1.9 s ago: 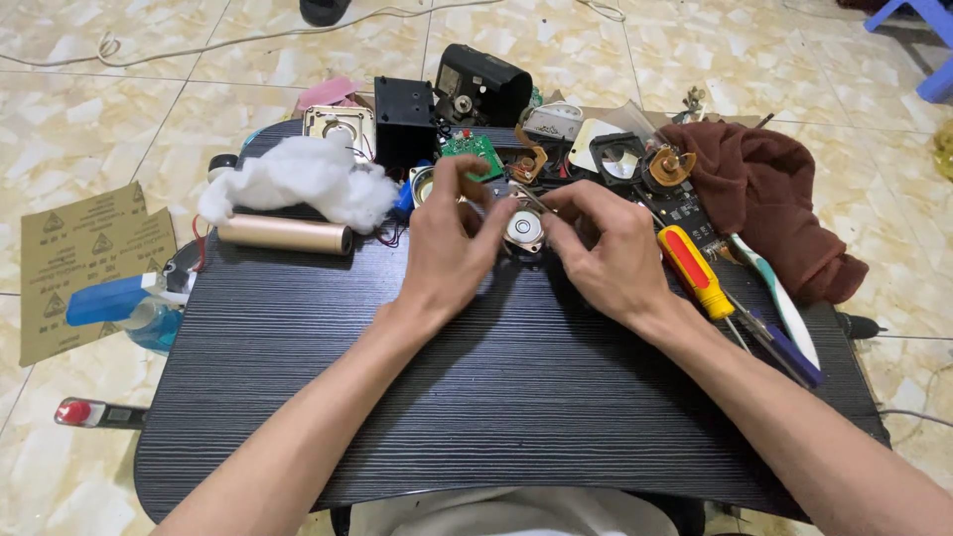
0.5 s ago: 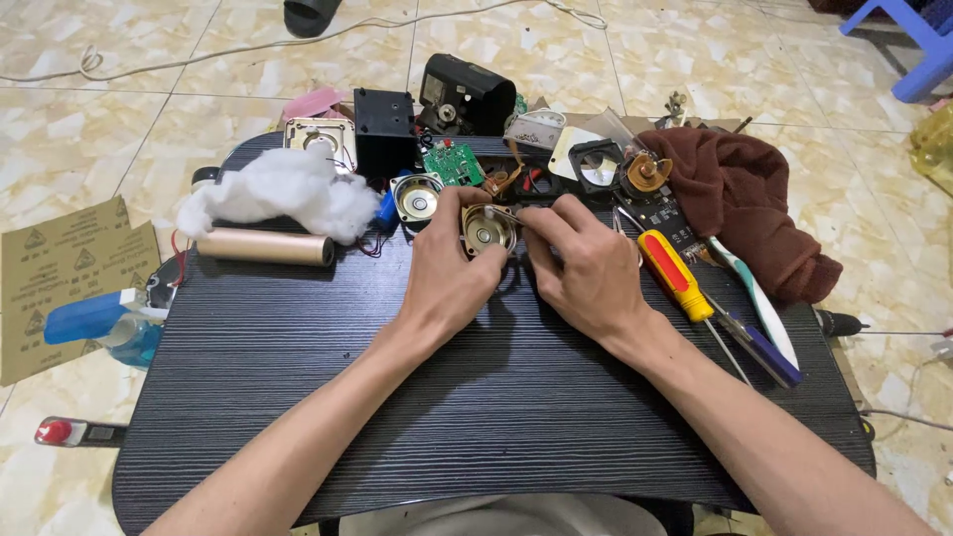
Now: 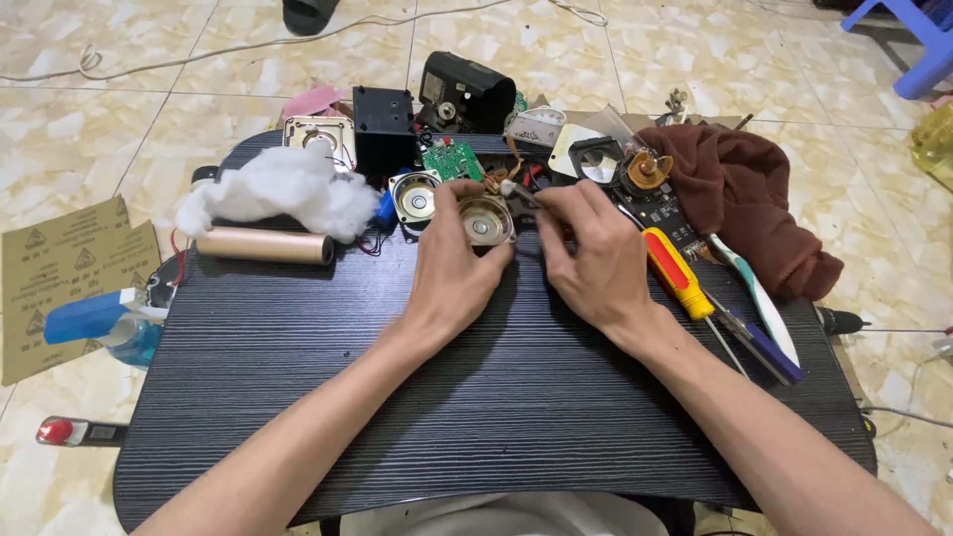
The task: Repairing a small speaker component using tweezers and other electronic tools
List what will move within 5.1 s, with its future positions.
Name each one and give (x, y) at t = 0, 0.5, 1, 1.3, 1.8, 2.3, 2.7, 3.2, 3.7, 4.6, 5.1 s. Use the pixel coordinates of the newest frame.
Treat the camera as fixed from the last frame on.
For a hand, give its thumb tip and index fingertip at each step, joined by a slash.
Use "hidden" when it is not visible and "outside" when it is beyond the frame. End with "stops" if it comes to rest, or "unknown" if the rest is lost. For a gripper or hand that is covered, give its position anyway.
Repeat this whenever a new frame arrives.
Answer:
metal tweezers: (529, 198) (532, 196) (524, 203) (536, 193) (545, 196) (535, 212) (558, 168) (528, 196) (523, 196) (515, 203) (511, 218)
small white cotton wad: (506, 188) (510, 181) (502, 192) (515, 181) (529, 161) (515, 173) (547, 130) (506, 190) (503, 193) (497, 199) (492, 216)
left hand: (504, 246)/(481, 185) (511, 240)/(483, 194) (504, 245)/(479, 186) (502, 245)/(472, 184) (524, 241)/(488, 193) (528, 244)/(495, 192) (521, 248)/(488, 187) (524, 246)/(492, 195) (513, 248)/(505, 191) (503, 245)/(497, 187) (487, 241)/(478, 173)
right hand: (543, 214)/(535, 203) (535, 212)/(529, 201) (541, 216)/(534, 208) (551, 211)/(545, 200) (544, 204)/(542, 195) (531, 217)/(523, 210) (550, 168)/(548, 162) (545, 206)/(529, 194) (547, 203)/(528, 194) (544, 210)/(525, 204) (534, 228)/(520, 225)

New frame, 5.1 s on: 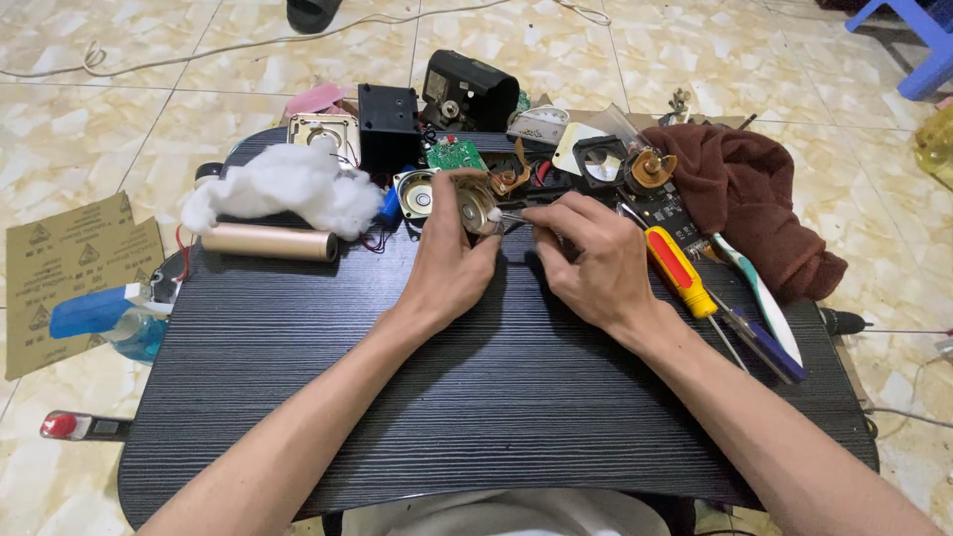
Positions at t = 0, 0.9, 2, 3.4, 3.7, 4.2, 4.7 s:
small round metal speaker: (475, 208) (478, 207) (492, 215) (498, 221) (487, 212) (474, 206) (474, 205)
metal tweezers: (514, 217) (519, 211) (498, 249) (522, 197) (521, 201) (511, 231) (507, 229)
small white cotton wad: (494, 214) (499, 209) hidden (504, 197) (501, 198) (490, 227) (486, 223)
left hand: (490, 240)/(481, 172) (501, 232)/(487, 166) (491, 252)/(509, 182) (502, 254)/(512, 205) (496, 244)/(499, 194) (483, 237)/(483, 188) (482, 238)/(481, 190)
right hand: (537, 227)/(523, 224) (545, 218)/(526, 212) (522, 248)/(503, 252) (554, 207)/(532, 197) (552, 209)/(530, 199) (532, 238)/(516, 234) (532, 235)/(515, 235)

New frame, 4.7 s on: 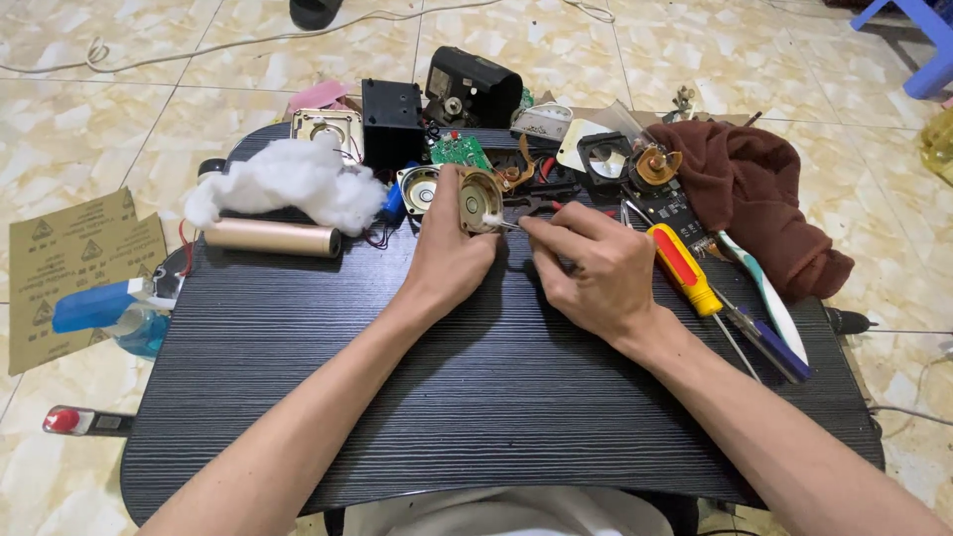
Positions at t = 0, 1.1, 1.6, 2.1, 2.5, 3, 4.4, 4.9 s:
small round metal speaker: (478, 201) (504, 221) (495, 208) (488, 199) (500, 207) (502, 210) (497, 209) (502, 215)
metal tweezers: (511, 225) hidden (516, 204) (509, 217) (510, 204) hidden hidden hidden
small white cotton wad: (490, 219) hidden (500, 202) (485, 204) (497, 198) hidden hidden hidden
left hand: (485, 234)/(485, 186) (501, 253)/(512, 205) (498, 242)/(500, 191) (513, 227)/(497, 176) (536, 237)/(521, 177) (495, 198)/(524, 179) (522, 246)/(512, 189) (527, 254)/(527, 204)
right hand: (536, 231)/(519, 230) (533, 220)/(517, 216) (542, 209)/(524, 208) (530, 225)/(513, 212) (547, 212)/(517, 200) (543, 219)/(516, 208) (534, 242)/(496, 231) (540, 236)/(505, 216)

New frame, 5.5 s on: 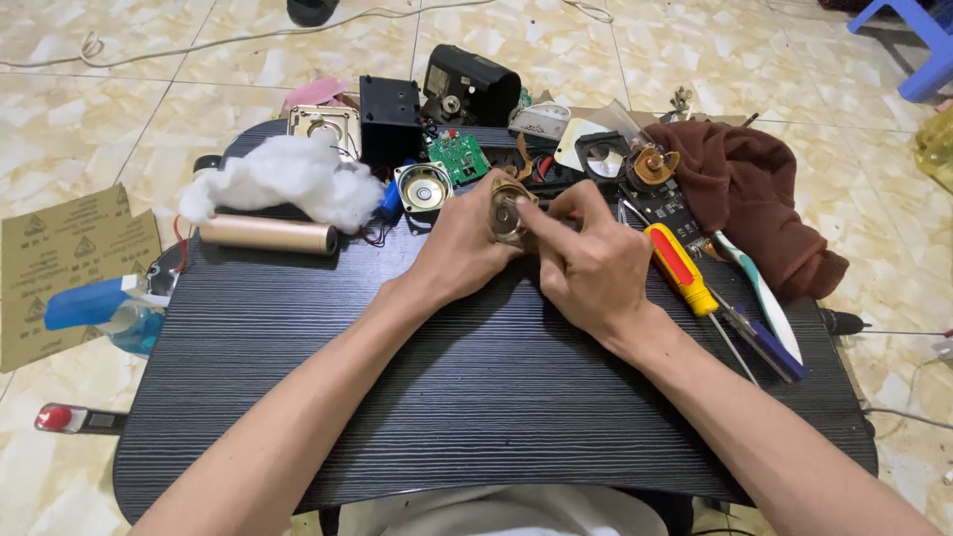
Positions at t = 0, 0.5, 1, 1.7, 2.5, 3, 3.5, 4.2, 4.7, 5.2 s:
small round metal speaker: (511, 211) (507, 210) (507, 209) (507, 209) (509, 215) (516, 219) (513, 216) (513, 216) (496, 199) (508, 206)
left hand: (521, 244)/(527, 198) (523, 242)/(526, 197) (522, 239)/(525, 194) (524, 235)/(524, 192) (525, 241)/(528, 200) (525, 244)/(535, 197) (516, 242)/(530, 196) (509, 242)/(523, 196) (505, 225)/(509, 184) (520, 236)/(526, 195)
right hand: (551, 224)/(516, 210) (545, 224)/(515, 214) (545, 224)/(512, 208) (540, 226)/(514, 218) (537, 231)/(507, 219) (544, 231)/(514, 220) (544, 230)/(514, 214) (540, 236)/(509, 221) (535, 243)/(503, 231) (542, 225)/(518, 211)

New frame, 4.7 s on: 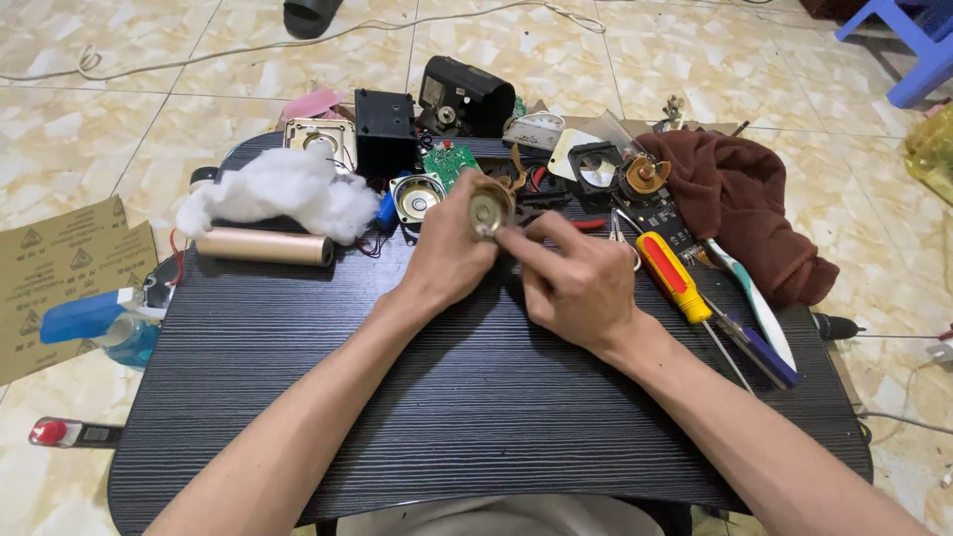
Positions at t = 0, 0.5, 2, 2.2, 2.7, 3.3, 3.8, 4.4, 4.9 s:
small round metal speaker: (490, 210) (501, 217) (504, 218) (503, 218) (497, 210) (504, 204) (507, 201) (506, 209) (507, 210)
left hand: (499, 235)/(502, 196) (514, 246)/(519, 206) (528, 251)/(516, 217) (522, 252)/(515, 214) (513, 243)/(496, 186) (515, 248)/(515, 169) (497, 200)/(511, 174) (501, 206)/(515, 180) (499, 211)/(507, 187)
right hand: (528, 253)/(497, 242) (535, 236)/(512, 222) (543, 234)/(515, 222) (536, 246)/(509, 236) (534, 245)/(501, 229) (535, 234)/(502, 219) (535, 233)/(503, 217) (548, 224)/(520, 212) (539, 233)/(512, 219)

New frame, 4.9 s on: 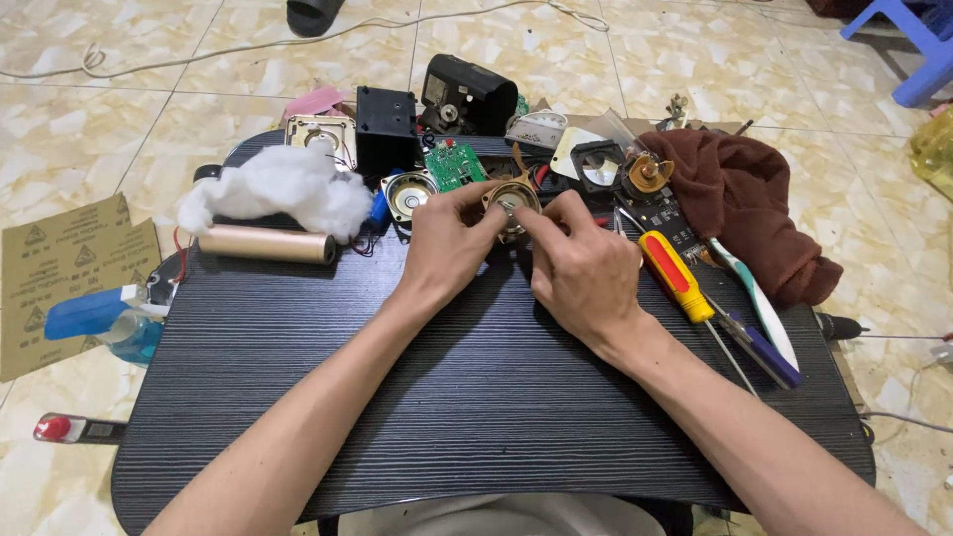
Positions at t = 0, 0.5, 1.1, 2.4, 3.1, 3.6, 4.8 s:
metal tweezers: hidden hidden hidden hidden (527, 207) (561, 214) (575, 209)
left hand: (502, 209)/(511, 184) (500, 207)/(509, 182) (512, 210)/(515, 179) (500, 211)/(505, 175) (494, 188)/(508, 167) (496, 197)/(506, 180) (501, 194)/(501, 180)
right hand: (542, 230)/(515, 216) (545, 232)/(515, 218) (554, 221)/(526, 205) (558, 222)/(530, 205) (541, 224)/(536, 225) (549, 223)/(555, 200) (554, 214)/(563, 201)

